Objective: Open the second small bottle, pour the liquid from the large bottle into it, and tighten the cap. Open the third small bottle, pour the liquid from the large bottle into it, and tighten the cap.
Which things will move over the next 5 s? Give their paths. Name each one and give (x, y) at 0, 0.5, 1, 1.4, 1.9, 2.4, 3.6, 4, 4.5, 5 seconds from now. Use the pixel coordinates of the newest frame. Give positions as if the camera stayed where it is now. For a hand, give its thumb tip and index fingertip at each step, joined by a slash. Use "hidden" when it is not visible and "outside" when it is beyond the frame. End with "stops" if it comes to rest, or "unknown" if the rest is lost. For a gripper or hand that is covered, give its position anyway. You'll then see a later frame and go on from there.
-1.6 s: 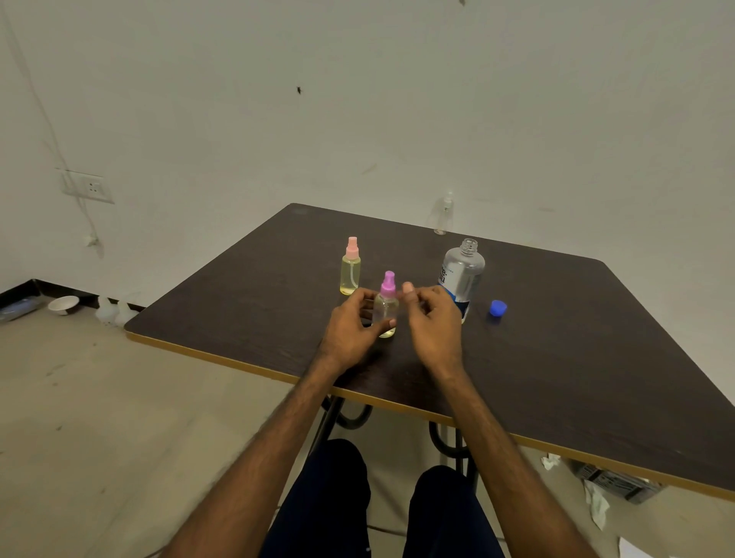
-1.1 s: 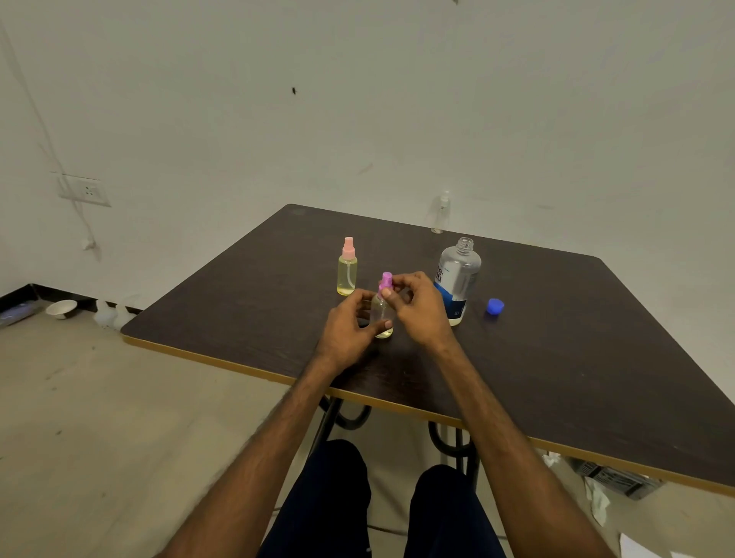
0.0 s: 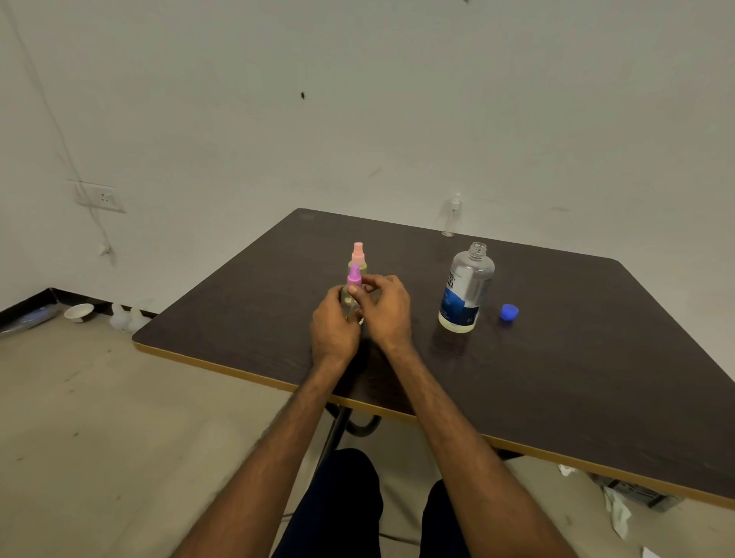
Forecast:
small spray bottle with purple cap: (353, 297) (336, 288) stops
small clear bottle: (451, 220) (451, 220) (451, 220) (451, 220) (451, 220) (455, 211) (391, 310) (385, 320) stops
white spray cap with tube: (457, 200) (457, 200) (457, 200) (457, 200) (457, 200) (453, 189) (403, 282) (412, 318) stops
left hand: (360, 302)/(355, 291) (344, 292)/(314, 262) (414, 272)/(424, 244) (426, 273)/(423, 262) (427, 270)/(425, 257) (428, 270)/(426, 260) (401, 317)/(392, 292) (392, 336)/(393, 306) (397, 336)/(398, 313) (396, 337)/(399, 308)
right hand: (351, 286)/(361, 276) (387, 292)/(389, 278) (517, 210)/(512, 204) (478, 242)/(481, 235) (442, 240)/(442, 221) (447, 220)/(453, 214) (393, 336)/(404, 305) (418, 308)/(419, 308) (410, 330)/(413, 308) (416, 318)/(422, 304)

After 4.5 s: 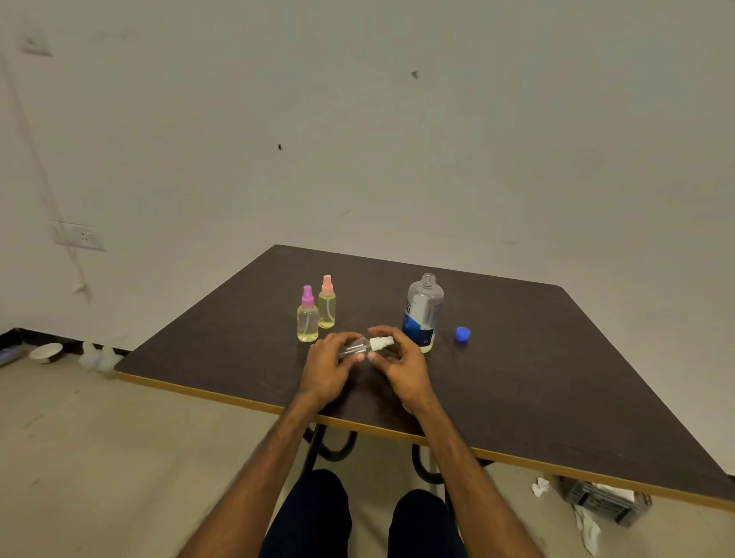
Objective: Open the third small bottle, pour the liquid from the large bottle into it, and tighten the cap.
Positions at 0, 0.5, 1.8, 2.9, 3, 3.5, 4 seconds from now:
small clear bottle: (353, 350) (351, 346) (340, 334) (337, 341) (337, 341) (345, 346) (349, 348)
white spray cap with tube: (381, 343) (378, 341) (386, 339) (354, 336) stops
large clear bottle with blue label: (423, 313) (423, 313) (423, 313) (423, 313) (423, 313) (418, 315) (403, 329)
left hand: (361, 357)/(362, 337) (360, 358)/(362, 332) (348, 341)/(336, 324) (349, 347)/(330, 329) (349, 348)/(331, 329) (354, 356)/(341, 334) (358, 358)/(349, 335)
right hand: (372, 351)/(374, 331) (376, 340)/(382, 328) (379, 340)/(389, 329) (411, 333)/(423, 325) (415, 328)/(446, 319) (398, 326)/(435, 303) (401, 353)/(411, 307)

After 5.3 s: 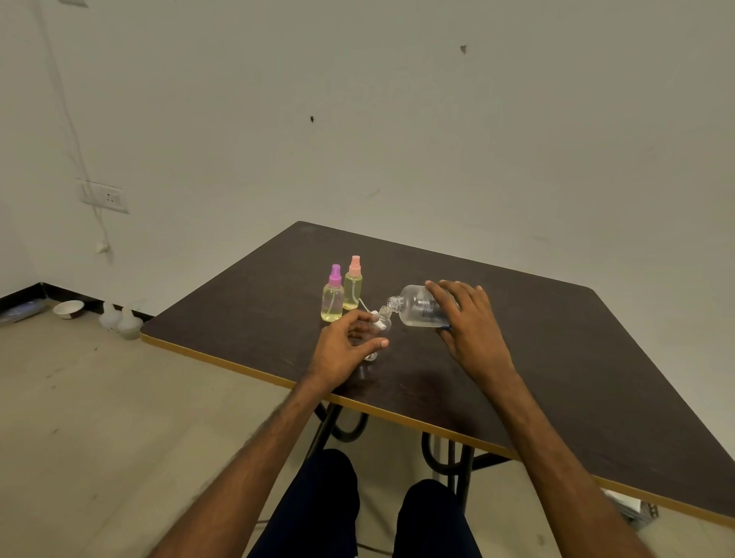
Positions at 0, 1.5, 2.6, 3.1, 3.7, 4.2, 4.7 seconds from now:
right hand: (437, 332)/(434, 284) (443, 327)/(430, 279) (448, 322)/(430, 276) (449, 320)/(430, 275) (450, 315)/(429, 273) stops

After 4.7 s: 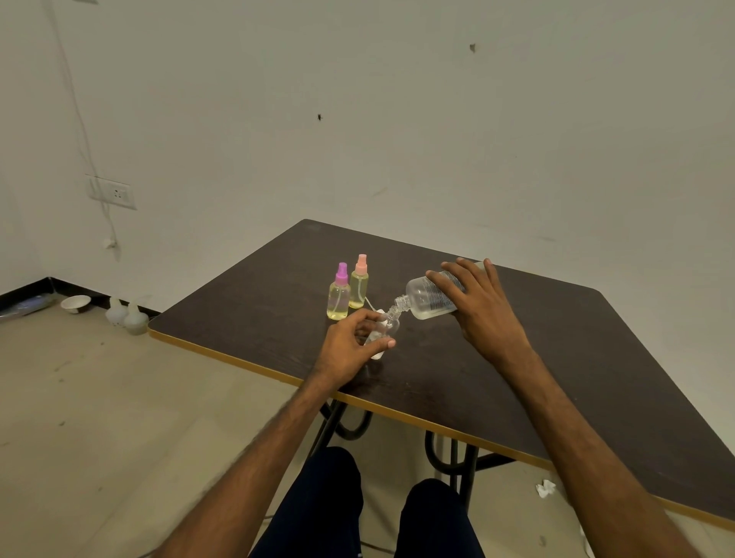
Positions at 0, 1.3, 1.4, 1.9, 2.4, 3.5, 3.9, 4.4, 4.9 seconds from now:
right hand: (457, 312)/(434, 271) (460, 308)/(431, 269) (459, 308)/(430, 269) (463, 305)/(429, 267) (462, 304)/(428, 267) (466, 301)/(428, 266) stops

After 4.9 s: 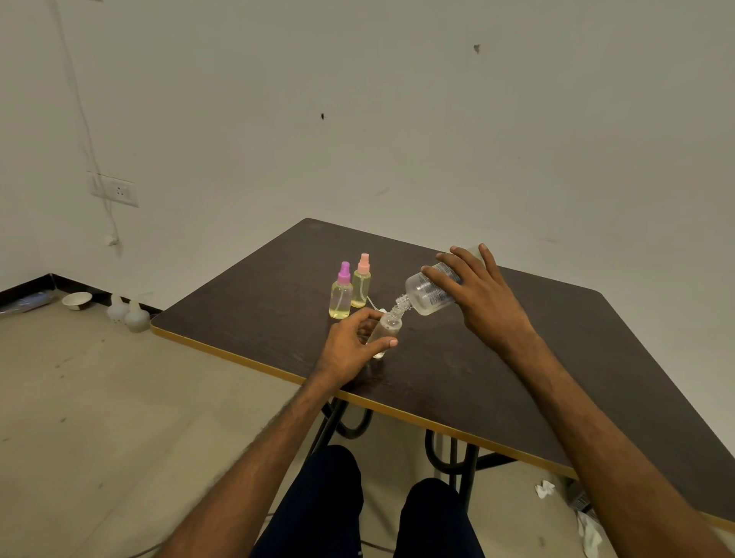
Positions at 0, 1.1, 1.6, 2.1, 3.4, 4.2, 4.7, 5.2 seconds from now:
large clear bottle with blue label: (438, 285) (437, 283) (436, 282) (435, 280) (430, 276) (431, 278) (427, 274) (433, 285)
right hand: (472, 299)/(429, 265) (475, 294)/(428, 263) (474, 292)/(428, 263) (471, 292)/(425, 262) (465, 284)/(419, 258) (469, 285)/(422, 259) (457, 285)/(415, 258) (466, 299)/(426, 264)

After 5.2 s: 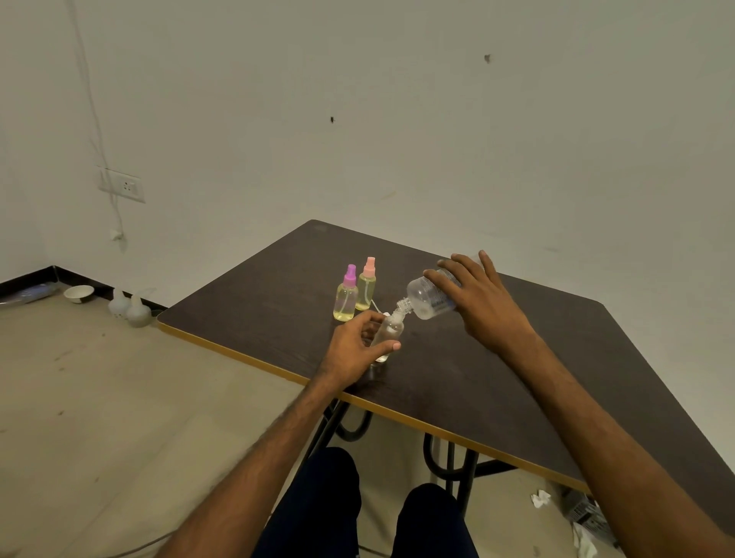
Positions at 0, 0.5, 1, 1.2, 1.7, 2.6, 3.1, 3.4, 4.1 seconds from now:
small clear bottle: (388, 335) (385, 333) (379, 328) (377, 326) (374, 324) (376, 325) (375, 326) stops
white spray cap with tube: hidden hidden (394, 323) (394, 323) (389, 319) (431, 312) (434, 288) (405, 293) (385, 305)
large clear bottle with blue label: (440, 291) (449, 306) (466, 306) stops
left hand: (399, 345)/(388, 323) (397, 343)/(382, 317) (389, 338)/(379, 311) (386, 335)/(378, 309) (384, 333)/(372, 309) (385, 332)/(373, 310) (385, 332)/(373, 310) (387, 333)/(375, 310) (388, 335)/(378, 313)
right hand: (471, 306)/(432, 269) (434, 327)/(458, 288) (443, 324)/(481, 299) (464, 322)/(490, 306) (388, 334)/(388, 317) (422, 315)/(431, 305) (426, 296)/(429, 278) (402, 300)/(399, 284) (375, 286)/(400, 303)

